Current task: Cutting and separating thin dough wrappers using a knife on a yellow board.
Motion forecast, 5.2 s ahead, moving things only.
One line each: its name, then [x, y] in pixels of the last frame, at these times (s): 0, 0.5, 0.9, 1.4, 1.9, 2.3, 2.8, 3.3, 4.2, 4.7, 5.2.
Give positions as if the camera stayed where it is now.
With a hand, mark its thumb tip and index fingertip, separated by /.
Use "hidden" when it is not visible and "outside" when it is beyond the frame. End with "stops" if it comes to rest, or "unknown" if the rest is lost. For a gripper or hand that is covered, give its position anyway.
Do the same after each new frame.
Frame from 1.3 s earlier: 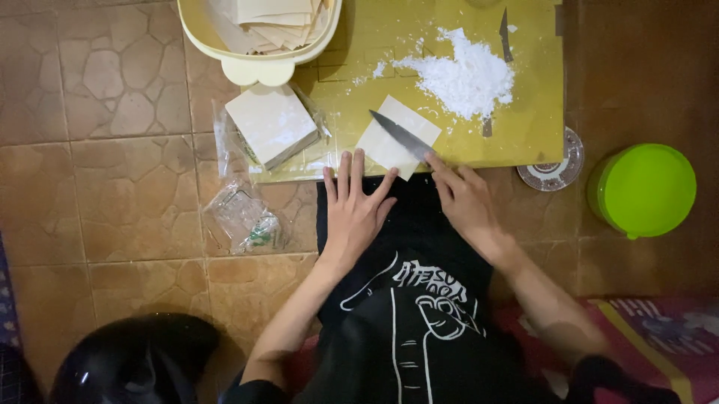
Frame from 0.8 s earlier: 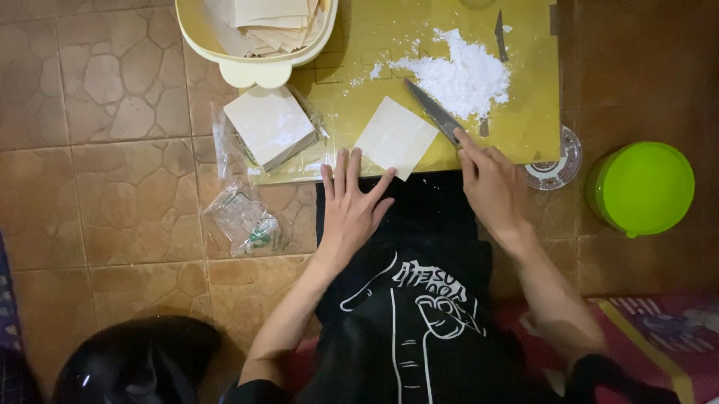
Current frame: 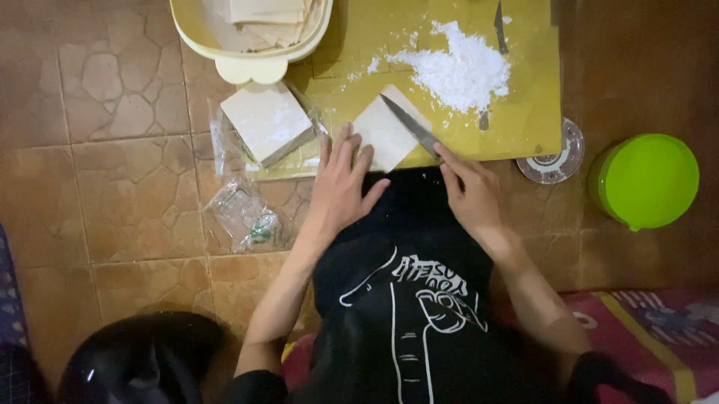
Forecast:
knife with wooden handle: [433, 144] [426, 148] [429, 147] [464, 133] [459, 127] stops
thin square dough wrapper: [390, 128] [378, 121] [378, 121] [378, 134] [377, 133] [360, 124] [280, 1] outside outside stops
thin square dough wrapper: [266, 119] [266, 119] [266, 119] [266, 119] [266, 119] [266, 119] [266, 119] [266, 119] [266, 119] [261, 118] [249, 119]
left hand: [387, 179]/[371, 150] [404, 183]/[384, 151] [404, 185]/[384, 151] [375, 175]/[383, 164] [349, 126]/[350, 121] [342, 131]/[330, 102] [260, 21]/outside outside [246, 132]/[222, 99] [245, 131]/[213, 94] [235, 131]/[195, 91]
right hand: [445, 167]/[434, 146] [429, 174]/[421, 154] [435, 167]/[429, 147] [464, 153]/[467, 132] [419, 144]/[425, 112] [376, 127]/[380, 103] outside outside [281, 104]/[286, 100] [271, 99]/[278, 96] [258, 111]/[259, 108]

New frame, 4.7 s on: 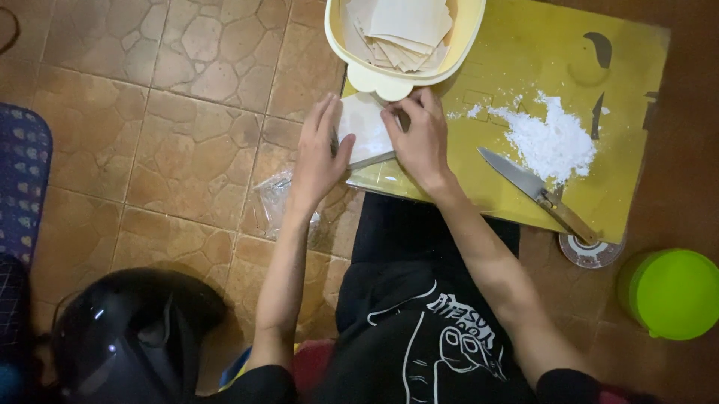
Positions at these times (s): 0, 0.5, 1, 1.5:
thin square dough wrapper: [364, 127] [363, 126] [454, 183] [462, 180]
left hand: [351, 135]/[338, 95] [350, 133]/[337, 89] [430, 185]/[425, 137] [452, 186]/[451, 166]
right hand: [384, 115]/[390, 113] [379, 123]/[380, 121] [468, 156]/[463, 136] [538, 168]/[543, 143]

